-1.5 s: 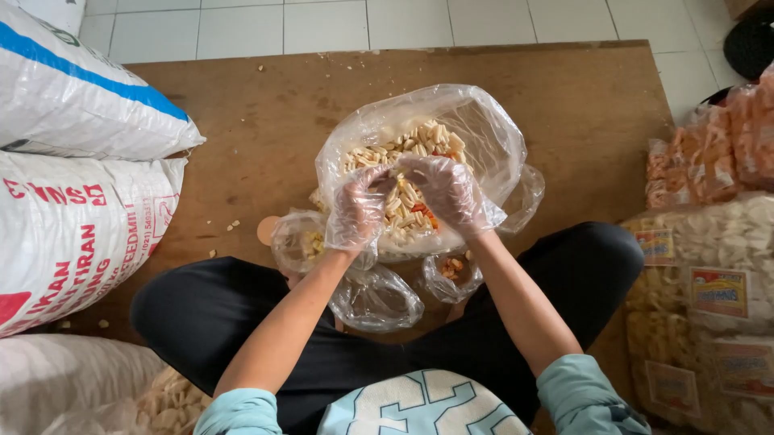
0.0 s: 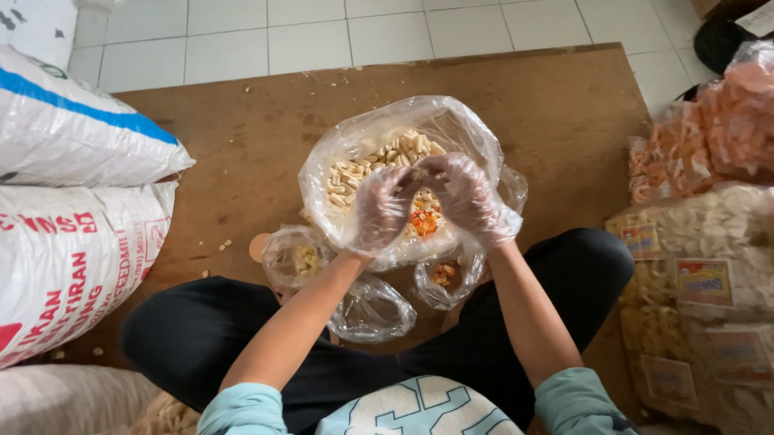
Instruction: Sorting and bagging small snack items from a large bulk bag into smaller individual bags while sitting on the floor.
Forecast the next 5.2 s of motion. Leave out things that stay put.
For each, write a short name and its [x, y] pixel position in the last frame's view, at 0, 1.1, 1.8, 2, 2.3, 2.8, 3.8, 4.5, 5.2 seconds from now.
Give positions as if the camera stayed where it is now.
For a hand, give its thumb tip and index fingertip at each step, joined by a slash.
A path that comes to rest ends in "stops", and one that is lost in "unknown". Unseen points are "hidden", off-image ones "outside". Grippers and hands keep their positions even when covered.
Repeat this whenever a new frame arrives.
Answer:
small bunch of pale snack pieces: hidden hidden hidden hidden hidden hidden [368, 171] [377, 170] [383, 171]
left hand: [428, 176]/[427, 177] [535, 149]/[539, 148] [367, 178]/[369, 175] [361, 195]/[359, 190] [372, 228]/[371, 218] [365, 184]/[363, 207] [374, 184]/[364, 170] [380, 174]/[379, 165] [391, 208]/[387, 209]
right hand: [410, 180]/[418, 164] [558, 140]/[561, 131] [434, 170]/[434, 157] [404, 185]/[408, 170] [394, 189]/[405, 181] [419, 188]/[417, 177] [375, 178]/[374, 161] [380, 178]/[384, 176] [407, 178]/[398, 164]

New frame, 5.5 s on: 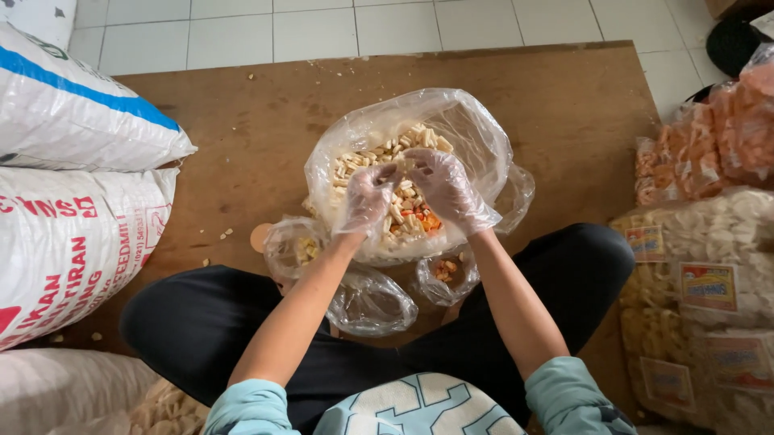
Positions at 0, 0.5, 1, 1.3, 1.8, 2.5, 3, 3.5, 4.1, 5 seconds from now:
small bunch of pale snack pieces: [403, 167] [454, 157] [560, 135] hidden hidden hidden hidden hidden hidden hidden
small bunch of pale snack pieces: hidden hidden hidden hidden hidden hidden hidden [384, 174] [394, 171] [404, 173]
left hand: [412, 173]/[408, 169] [460, 163]/[453, 155] [544, 146]/[562, 128] [573, 138]/[580, 129] [548, 140]/[539, 138] [380, 179]/[372, 175] [377, 187]/[376, 189] [373, 170]/[378, 167] [394, 176]/[394, 165] [398, 178]/[400, 165]
right hand: [408, 171]/[401, 152] [444, 161]/[445, 147] [578, 141]/[577, 138] [575, 148]/[577, 142] [579, 139]/[575, 135] [392, 196]/[398, 180] [392, 188]/[398, 196] [377, 183]/[382, 173] [391, 183]/[401, 170] [399, 186]/[409, 176]

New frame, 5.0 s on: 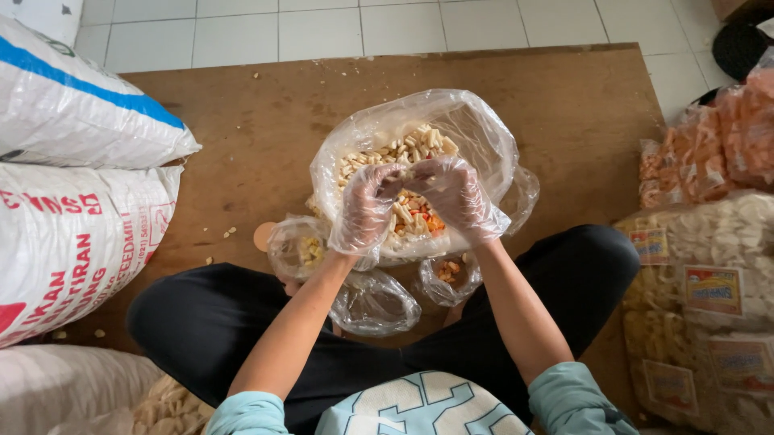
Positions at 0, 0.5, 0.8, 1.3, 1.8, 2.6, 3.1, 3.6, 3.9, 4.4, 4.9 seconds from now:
small bunch of pale snack pieces: [406, 174] [490, 160] [552, 146] hidden hidden hidden hidden hidden hidden hidden hidden
left hand: [401, 179]/[403, 165] [493, 166]/[492, 160] [553, 158]/[548, 147] [580, 145]/[579, 147] [565, 143]/[562, 145] [375, 192]/[379, 198] [372, 208]/[372, 213] [378, 204]/[377, 212] [386, 195]/[383, 180] [400, 189]/[394, 171] [398, 183]/[389, 175]
right hand: [402, 187]/[412, 177] [479, 173]/[490, 161] [554, 151]/[562, 145] [576, 150]/[579, 148] [592, 147]/[590, 142] [430, 191]/[438, 191] [432, 187]/[434, 185] [414, 183]/[409, 168] [411, 179]/[405, 162] [400, 176]/[403, 156] [384, 189]/[391, 172]

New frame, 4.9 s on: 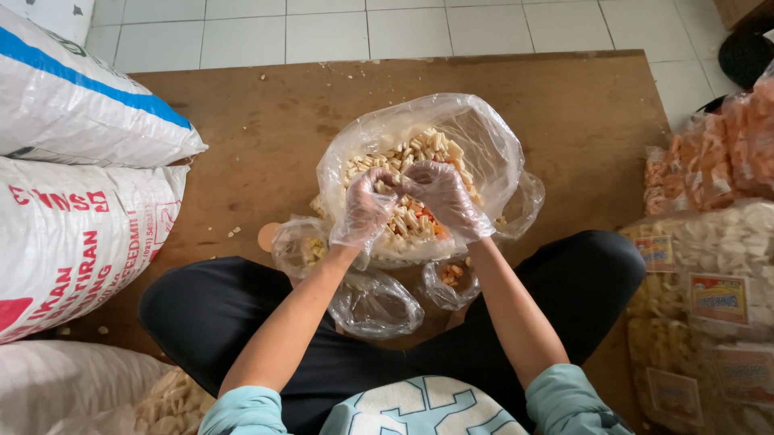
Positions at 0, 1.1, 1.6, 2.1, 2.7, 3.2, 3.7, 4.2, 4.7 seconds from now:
small bunch of pale snack pieces: [398, 179] [405, 173] [414, 176] [547, 144] hidden hidden hidden hidden hidden
left hand: [406, 184]/[397, 176] [407, 179]/[405, 171] [420, 185]/[414, 173] [548, 151]/[543, 146] [572, 153]/[572, 156] [570, 146]/[573, 148] [456, 176]/[457, 171] [389, 213]/[381, 206] [409, 206]/[404, 211]
right hand: [392, 189]/[399, 173] [408, 178]/[406, 165] [415, 183]/[420, 170] [550, 151]/[550, 149] [590, 154]/[588, 151] [601, 156]/[598, 151] [483, 163]/[483, 156] [438, 219]/[440, 201] [433, 197]/[436, 193]

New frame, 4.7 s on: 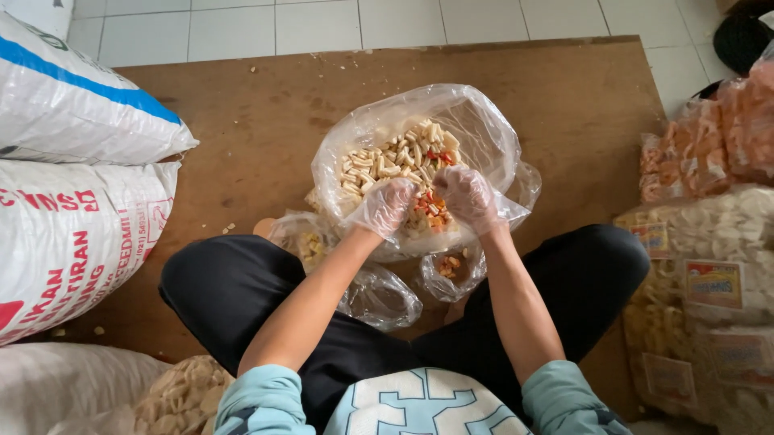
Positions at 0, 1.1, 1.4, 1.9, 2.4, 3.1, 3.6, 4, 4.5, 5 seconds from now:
left hand: [412, 195]/[407, 201] [422, 190]/[417, 194] [435, 188]/[425, 183] [457, 174]/[449, 177] [485, 221]/[475, 226] [481, 222]/[474, 237] [437, 186]/[436, 198] [417, 195]/[414, 208] [421, 199]/[419, 203] [422, 191]/[425, 206]
right hand: [436, 185]/[439, 181] [450, 172]/[455, 172] [454, 169]/[459, 171] [461, 176]/[466, 176] [505, 217]/[499, 213] [480, 225]/[494, 225] [465, 203]/[468, 193] [469, 192]/[466, 196] [426, 210]/[440, 200] [436, 199]/[443, 193]

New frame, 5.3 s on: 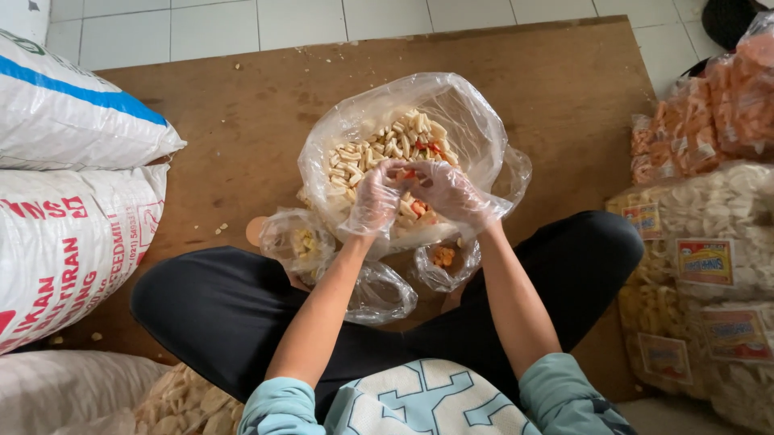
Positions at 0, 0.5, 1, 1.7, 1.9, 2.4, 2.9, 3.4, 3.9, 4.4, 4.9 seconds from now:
small bunch of red and orange snack pieces: [408, 174] [411, 168] [410, 166] [411, 165] [410, 167] [409, 166] [444, 191] [487, 228] hidden hidden hidden
left hand: [426, 178]/[414, 161] [415, 168]/[409, 161] [412, 170]/[412, 164] [427, 176]/[414, 165] [417, 177]/[413, 166] [409, 174]/[409, 168] [448, 191]/[444, 192] [484, 236]/[469, 238] [473, 244]/[464, 248] [466, 222]/[455, 223] [403, 189]/[403, 186]
right hand: [403, 190]/[401, 167] [409, 178]/[403, 160] [412, 173]/[414, 164] [420, 163]/[418, 150] [416, 165]/[413, 156] [418, 171]/[413, 161] [449, 199]/[450, 191] [489, 234]/[484, 230] [488, 233]/[481, 233] [470, 200]/[465, 195] [432, 201]/[436, 199]

